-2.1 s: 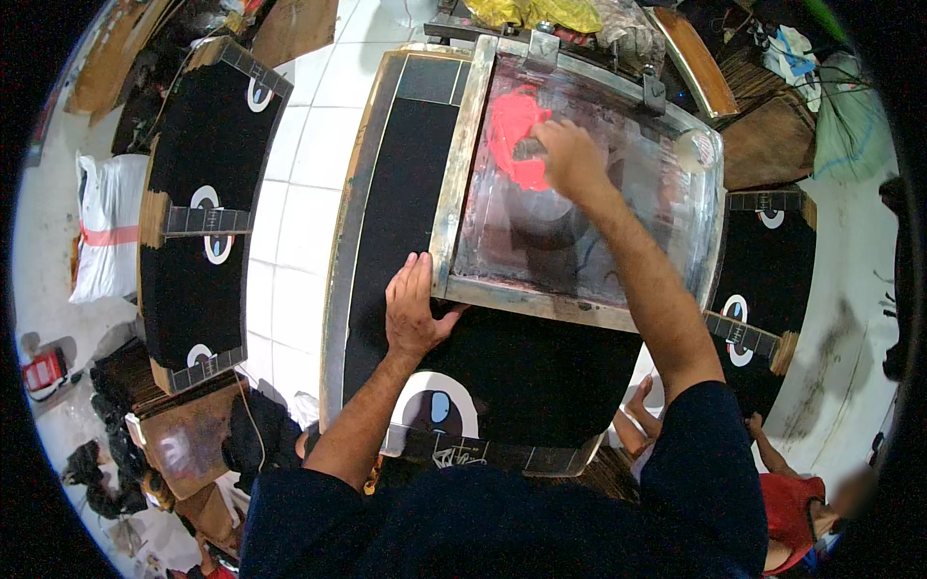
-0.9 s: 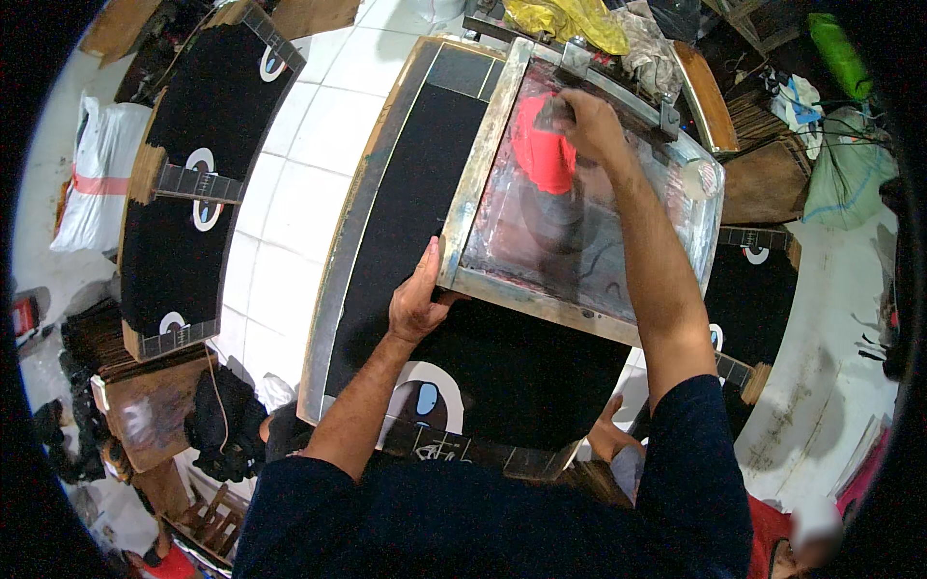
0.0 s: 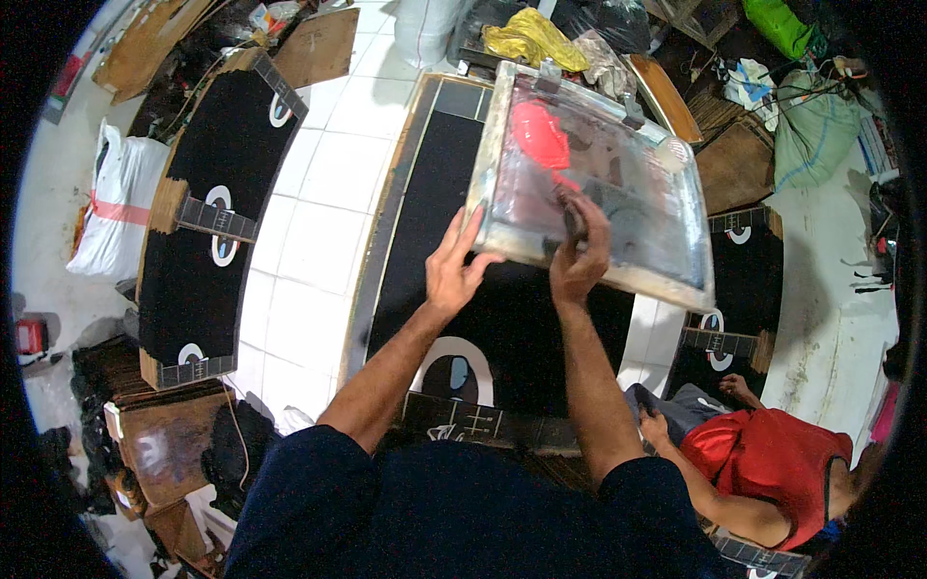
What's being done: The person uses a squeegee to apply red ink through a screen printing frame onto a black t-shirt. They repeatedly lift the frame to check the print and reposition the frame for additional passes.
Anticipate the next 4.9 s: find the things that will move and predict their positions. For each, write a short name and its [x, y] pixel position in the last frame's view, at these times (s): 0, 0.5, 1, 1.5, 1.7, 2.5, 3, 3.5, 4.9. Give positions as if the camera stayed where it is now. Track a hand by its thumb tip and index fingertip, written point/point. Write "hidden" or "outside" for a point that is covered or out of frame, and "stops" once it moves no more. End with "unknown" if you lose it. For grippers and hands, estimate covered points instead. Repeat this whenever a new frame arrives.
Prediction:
small dark squeegee: [569, 206] [686, 26] [707, 7] outside outside outside outside hidden hidden
hinged screen printing frame: [594, 179] [633, 85] [634, 71] [646, 64] [651, 60] [632, 47] [639, 48] [673, 66] [698, 81]
board with black printed fabric: hidden [371, 252] [376, 284] [351, 257] [333, 251] [413, 316] [408, 265] [517, 272] [498, 267]
left hand: [501, 254]/[476, 204] [338, 287]/[329, 280] [345, 378]/[341, 373] [313, 352]/[311, 349] [306, 268]/[302, 272] [583, 434]/[581, 406] [285, 382]/[290, 386] [346, 339]/[353, 353] [362, 354]/[333, 339]
right hand: [572, 220]/[577, 199] [684, 35]/[696, 17] [708, 10]/[728, 7] outside outside outside outside outside outside

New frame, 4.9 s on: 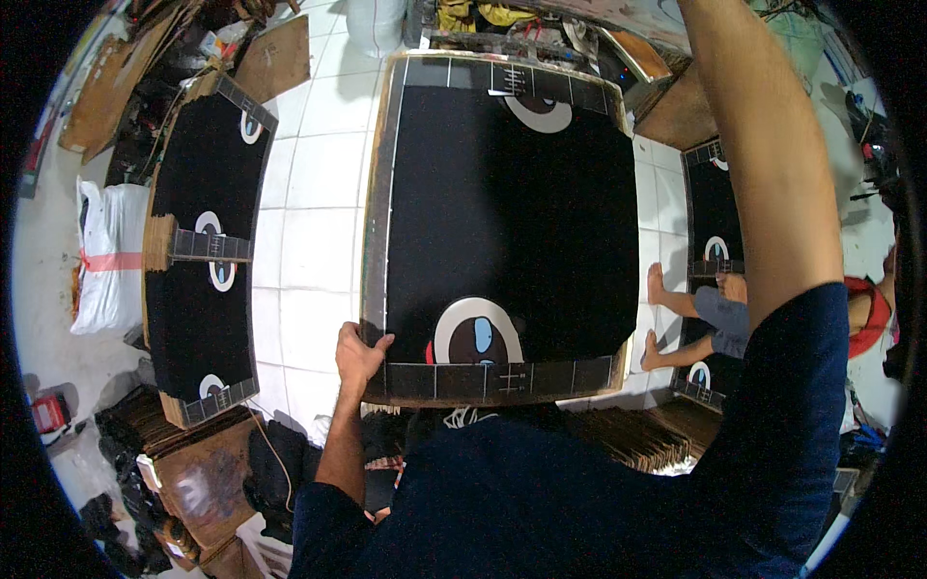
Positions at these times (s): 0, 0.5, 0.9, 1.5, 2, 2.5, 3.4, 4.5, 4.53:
small dark squeegee: hidden [597, 36] [523, 109] [511, 110] [516, 120] [522, 117] [540, 141] outside outside
hinged screen printing frame: [652, 17] [600, 86] [561, 136] [555, 131] [555, 131] [553, 130] [557, 131] [615, 23] [615, 19]
left hand: [389, 338]/[356, 330] [426, 116]/[486, 111] [468, 215]/[429, 220] [491, 239]/[442, 201] [493, 238]/[442, 198] [491, 231]/[449, 194] [493, 227]/[461, 191] [381, 366]/[377, 362] [379, 366]/[375, 362]
right hand: outside [592, 49]/[600, 38] [537, 114]/[526, 100] [524, 113]/[511, 103] [527, 124]/[520, 117] [530, 115]/[521, 105] [551, 151]/[543, 130] outside outside

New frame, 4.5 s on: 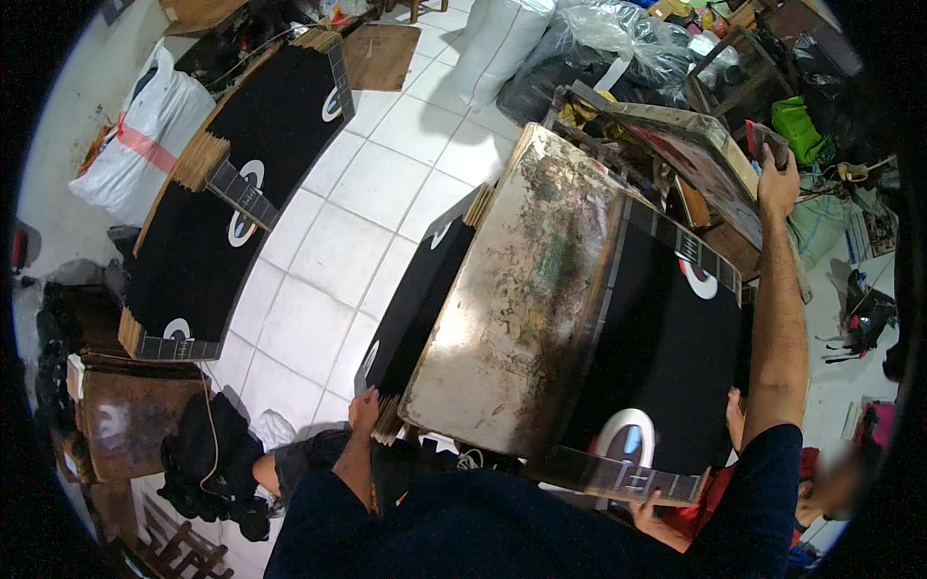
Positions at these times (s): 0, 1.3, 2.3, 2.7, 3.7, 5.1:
small dark squeegee: [768, 143] [768, 128] [752, 102] [758, 112] hidden [611, 229]
hinged screen printing frame: [701, 171] [706, 162] [704, 147] [705, 155] [712, 164] [625, 256]
board with black printed fabric: [417, 301] [401, 271] [528, 313] [493, 284] [549, 316] [592, 308]
left hand: [374, 393]/[369, 387] [337, 364]/[335, 361] [564, 423]/[553, 385] [335, 370]/[339, 390] [413, 389]/[383, 383] [536, 299]/[510, 269]
right hand: [765, 144]/[777, 142] [767, 126]/[780, 126] [749, 109]/[761, 99] [756, 118]/[767, 111] [770, 125]/[776, 125] [618, 238]/[617, 221]

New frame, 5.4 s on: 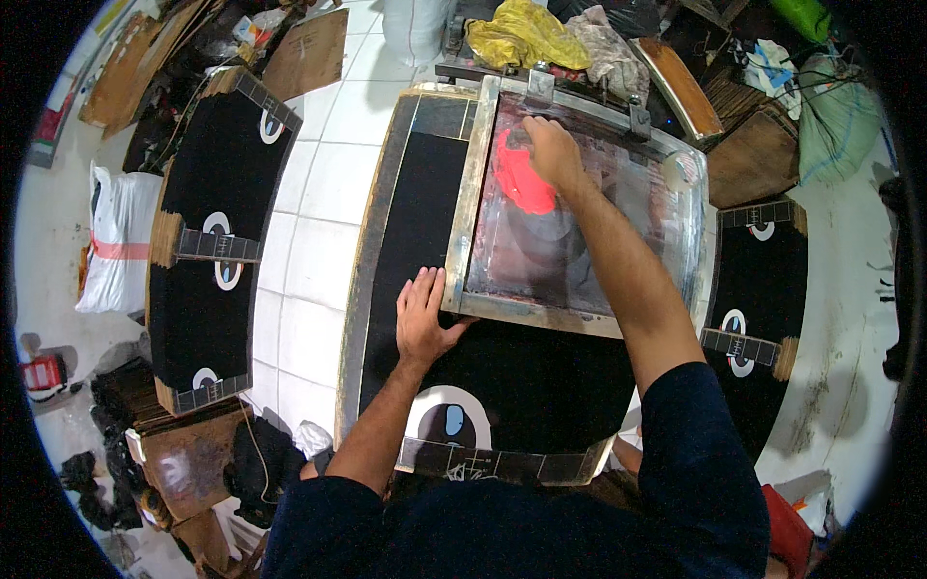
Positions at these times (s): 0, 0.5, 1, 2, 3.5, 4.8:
small dark squeegee: [520, 138] [518, 133] [537, 183] [546, 199] outside outside
hinged screen printing frame: [579, 206] [579, 206] [579, 206] [578, 207] [659, 65] [651, 52]
board with black printed fabric: hidden hidden hidden hidden [382, 308] [365, 479]
left hand: [470, 320]/[440, 268] [465, 322]/[440, 270] [474, 315]/[443, 265] [477, 317]/[461, 273] [359, 396]/[354, 389] [375, 526]/[376, 526]
right hand: [536, 146]/[526, 129] [531, 141]/[526, 125] [550, 186]/[540, 174] [561, 219]/[550, 193] [747, 0]/outside outside

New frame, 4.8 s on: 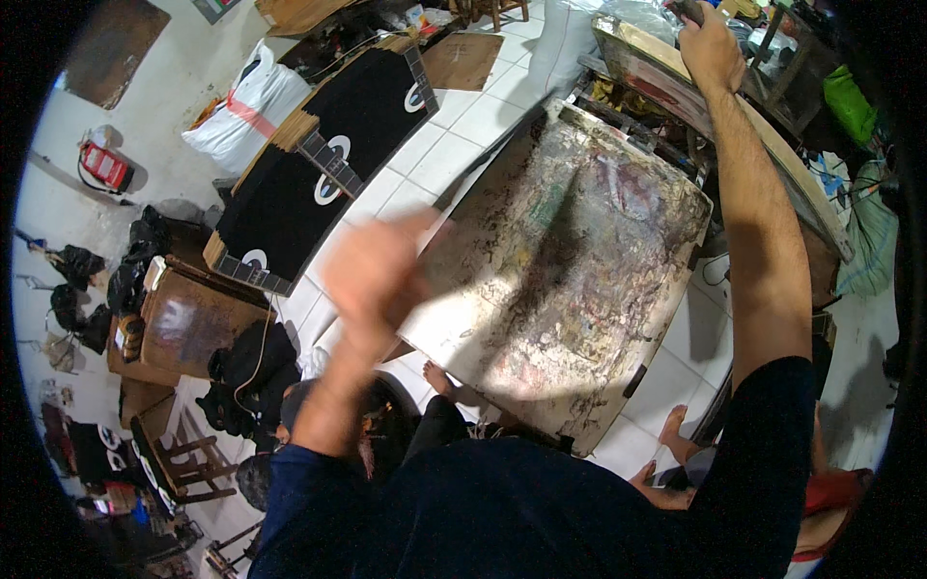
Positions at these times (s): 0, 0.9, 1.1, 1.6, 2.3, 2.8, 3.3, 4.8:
small dark squeegee: [688, 12] [709, 20] hidden hidden hidden hidden hidden [604, 167]
hinged screen printing frame: [710, 109] [703, 104] [699, 100] [699, 109] [715, 105] [714, 110] [712, 115] [634, 226]
board with black printed fabric: [456, 195] [497, 226] [520, 227] [531, 263] [546, 250] [547, 252] [548, 239] [548, 239]
left hand: [429, 249]/[442, 225] [348, 282]/[353, 304] [376, 263]/[376, 287] [398, 299]/[388, 299] [409, 294]/[390, 277] [410, 291]/[387, 271] [461, 243]/[437, 225] [527, 270]/[522, 221]
right hand: [694, 23]/[700, 11] [710, 22]/[719, 15] [715, 25]/[722, 12] [715, 23]/[722, 10] outside unknown

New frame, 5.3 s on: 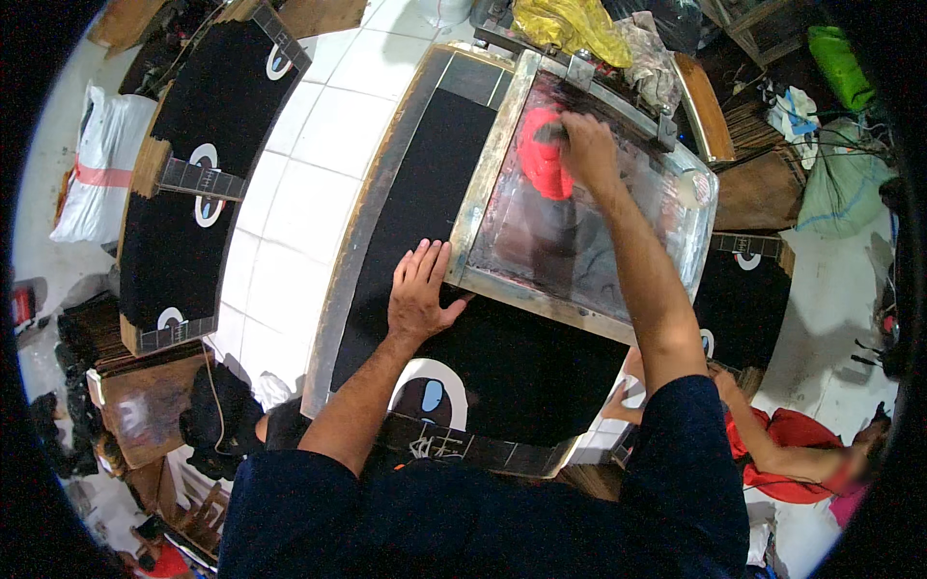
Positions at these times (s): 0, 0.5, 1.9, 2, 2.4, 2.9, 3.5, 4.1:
small dark squeegee: [550, 133] [565, 150] [722, 156] [768, 104] [808, 66] [815, 68] [809, 36] hidden
hinged screen printing frame: [582, 200] [583, 196] [670, 162] [696, 139] [711, 99] [721, 98] [718, 88] [729, 65]
board with black printed fabric: hidden hidden hidden hidden [365, 253] [357, 264] [326, 243] [364, 237]
left hand: [461, 300]/[445, 243] [476, 289]/[452, 236] [524, 200]/[457, 92] [456, 156]/[393, 82] [338, 337]/[333, 343] [323, 358]/[319, 345] [280, 286]/[262, 265] [318, 327]/[310, 338]
right hand: [566, 142]/[558, 126] [571, 163]/[570, 146] [717, 171]/[741, 150] [759, 119]/[779, 107] [804, 73]/[821, 69] [815, 70]/[828, 74] [811, 43]/[821, 37] unknown

